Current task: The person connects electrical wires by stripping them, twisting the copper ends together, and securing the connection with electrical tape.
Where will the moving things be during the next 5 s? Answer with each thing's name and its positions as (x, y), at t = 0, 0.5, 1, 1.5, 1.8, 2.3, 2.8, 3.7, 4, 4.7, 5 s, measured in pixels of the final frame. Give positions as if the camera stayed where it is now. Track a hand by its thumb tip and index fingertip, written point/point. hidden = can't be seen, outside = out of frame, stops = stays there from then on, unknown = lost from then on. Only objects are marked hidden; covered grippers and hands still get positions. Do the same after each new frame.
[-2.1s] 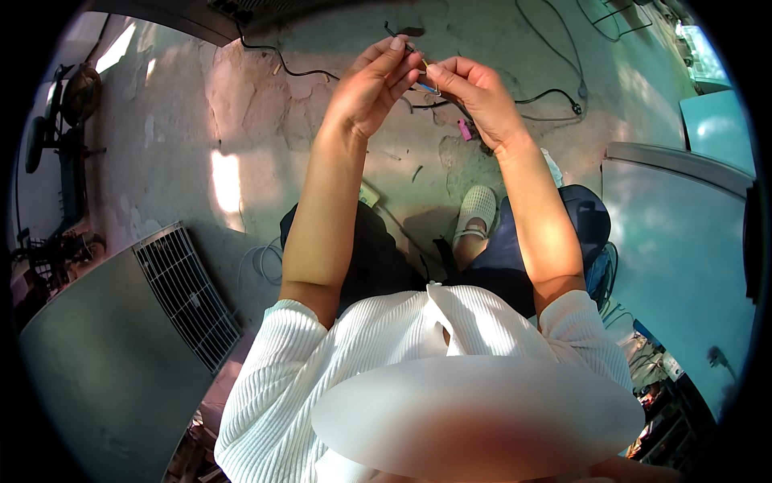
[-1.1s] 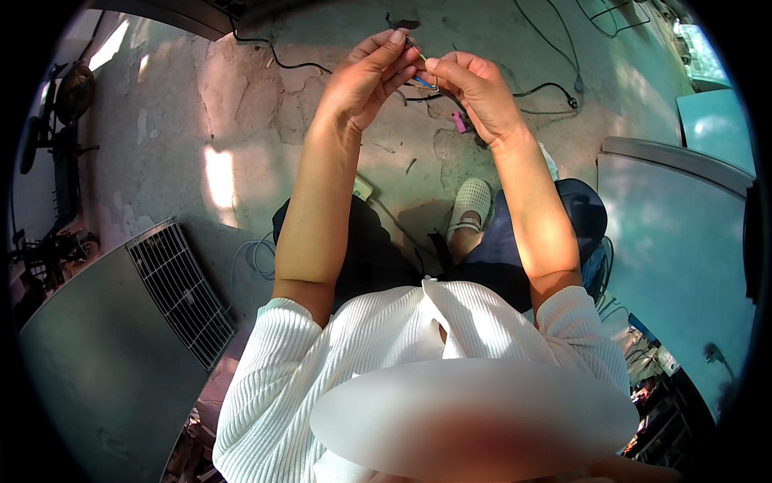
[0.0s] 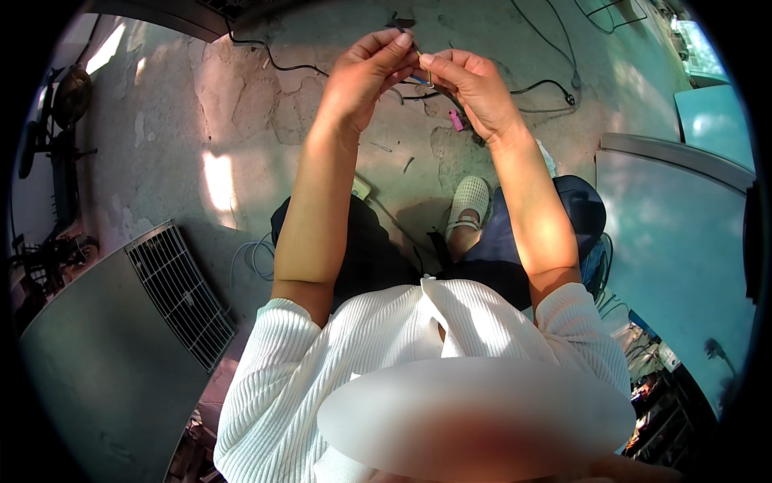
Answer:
dark spliced power cable with colored inner wires: (419, 60) (414, 59) (411, 54) (401, 55) (403, 55) (411, 50) (416, 59) (417, 45) stops
left hand: (403, 37)/(408, 37) (413, 47)/(409, 41) (402, 41)/(401, 38) (382, 30)/(387, 28) (372, 28)/(391, 31) (367, 23)/(397, 29) (393, 38)/(402, 32) (385, 34)/(390, 37) (385, 38)/(389, 42) (382, 34)/(383, 32) (380, 35)/(380, 35)
right hand: (427, 59)/(426, 69) (419, 61)/(413, 66) (422, 56)/(416, 61) (418, 64)/(415, 63) (419, 63)/(417, 63) (425, 55)/(426, 55) (429, 60)/(414, 75) (437, 48)/(426, 53) (433, 48)/(425, 51) (436, 44)/(427, 47) (437, 43)/(430, 48)

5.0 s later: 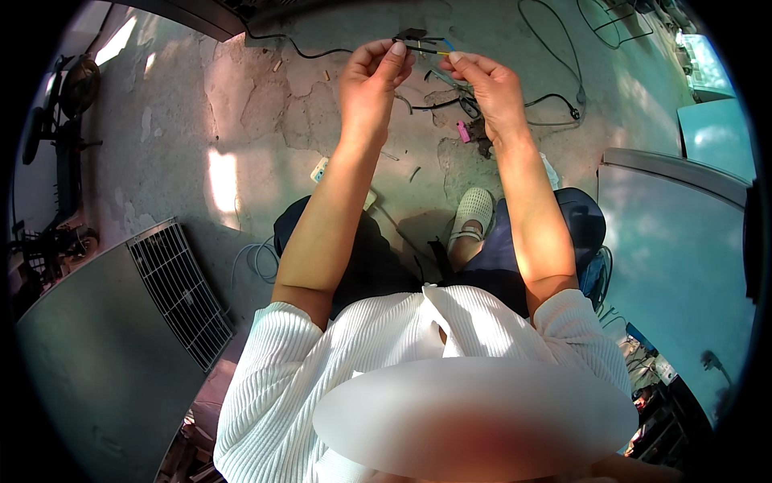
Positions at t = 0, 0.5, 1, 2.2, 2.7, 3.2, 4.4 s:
dark spliced power cable with colored inner wires: (432, 52) (430, 54) (429, 55) (423, 62) (418, 67) (423, 77) (430, 73)
left hand: (397, 45)/(396, 45) (394, 47)/(393, 49) (393, 49)/(390, 49) (406, 46)/(405, 47) (412, 55)/(409, 53) (408, 69)/(416, 62) (422, 68)/(425, 64)
right hand: (452, 56)/(444, 60) (451, 59)/(442, 59) (447, 60)/(439, 60) (439, 61)/(439, 56) (427, 69)/(428, 62) (435, 74)/(433, 66) (442, 74)/(441, 70)

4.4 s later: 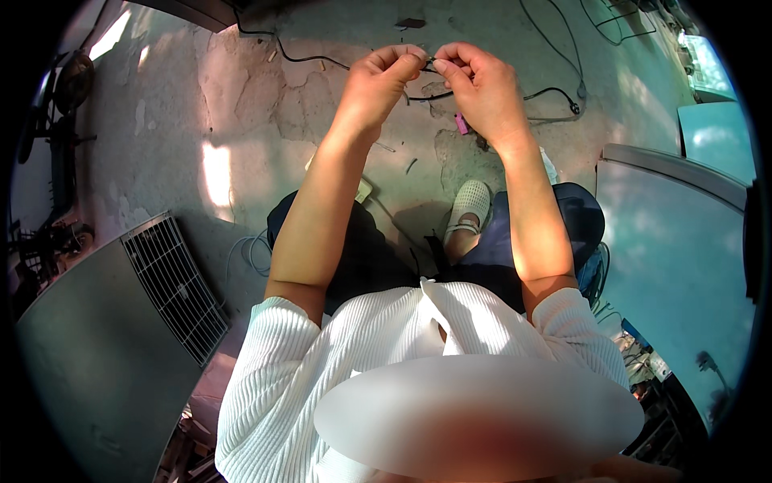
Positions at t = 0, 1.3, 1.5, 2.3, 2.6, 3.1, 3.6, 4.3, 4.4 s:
left hand: (421, 58)/(424, 55) (427, 59)/(424, 46) (425, 63)/(424, 54) (433, 62)/(424, 58) (433, 56)/(428, 57) (439, 76)/(439, 54) (420, 62)/(422, 54) stops

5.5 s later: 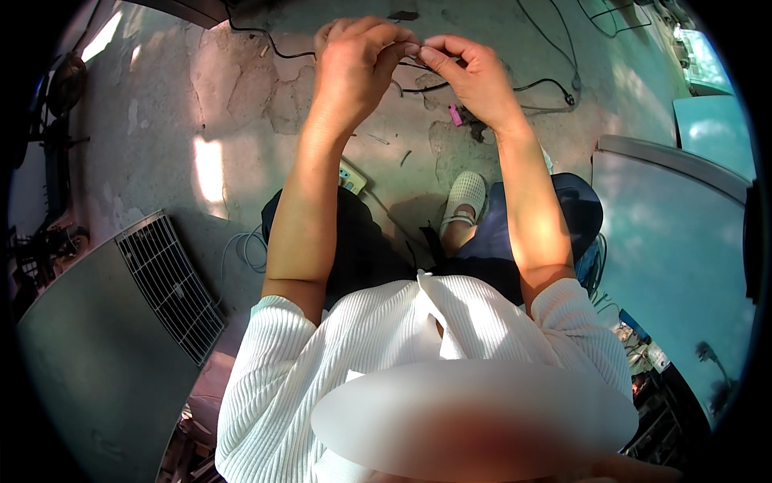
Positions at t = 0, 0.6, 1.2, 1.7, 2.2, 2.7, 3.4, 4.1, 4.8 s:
dark spliced power cable with colored inner wires: (419, 63) (408, 54) (427, 42) (421, 57) (424, 62) (422, 75) (429, 71) (421, 87) (426, 79)
left hand: (406, 45)/(406, 39) (381, 32)/(378, 25) (403, 45)/(400, 37) (393, 34)/(395, 36) (408, 43)/(413, 43) (418, 58)/(411, 61) (412, 61)/(410, 67) (415, 71)/(418, 80) (422, 69)/(416, 73)
right hand: (427, 50)/(418, 49) (439, 40)/(431, 49) (469, 28)/(457, 33) (447, 41)/(439, 42) (446, 40)/(438, 42) (425, 64)/(419, 46) (436, 51)/(433, 29) (430, 72)/(424, 67) (438, 66)/(435, 64)

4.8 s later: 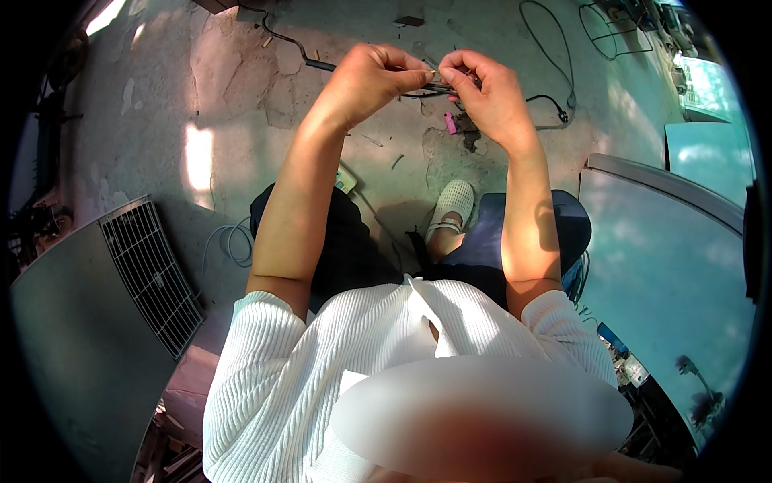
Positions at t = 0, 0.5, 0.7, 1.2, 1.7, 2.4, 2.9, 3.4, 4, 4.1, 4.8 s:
dark spliced power cable with colored inner wires: (433, 85) (427, 65) (423, 55) (431, 60) (431, 68) (431, 66) (436, 58) (428, 58) (430, 64) (434, 69) (437, 70)
left hand: (430, 74)/(423, 77) (409, 39)/(407, 42) (391, 27)/(395, 32) (417, 41)/(417, 37) (427, 52)/(422, 46) (426, 48)/(418, 42) (418, 46)/(418, 36) (410, 50)/(406, 46) (404, 33)/(415, 35) (417, 40)/(428, 40) (435, 55)/(434, 47)
right hand: (445, 72)/(442, 71) (455, 65)/(446, 61) (456, 55)/(440, 50) (455, 55)/(449, 43) (447, 61)/(444, 52) (446, 61)/(444, 60) (459, 51)/(457, 50) (447, 60)/(445, 54) (452, 50)/(449, 50) (453, 54)/(450, 53) (449, 54)/(441, 55)

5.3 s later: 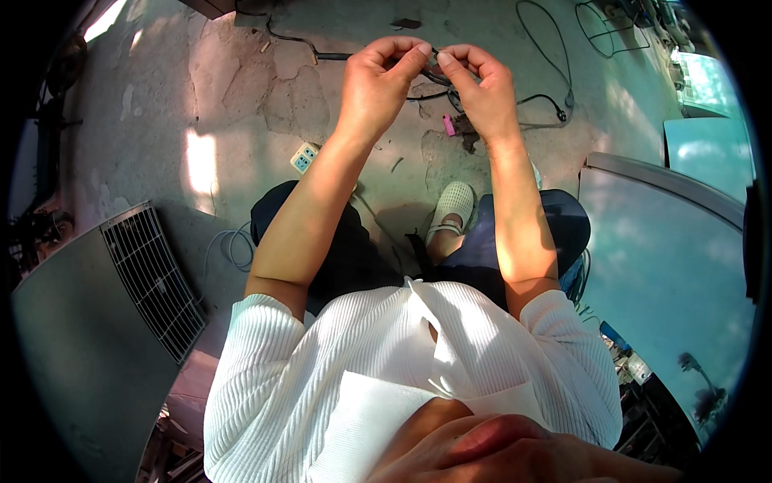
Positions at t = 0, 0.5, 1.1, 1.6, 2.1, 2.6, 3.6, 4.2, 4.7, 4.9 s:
left hand: (427, 51)/(425, 48) (427, 49)/(425, 47) (430, 54)/(429, 53) (432, 54)/(432, 44) (424, 51)/(426, 46) (411, 46)/(418, 45) (433, 61)/(431, 52) stops

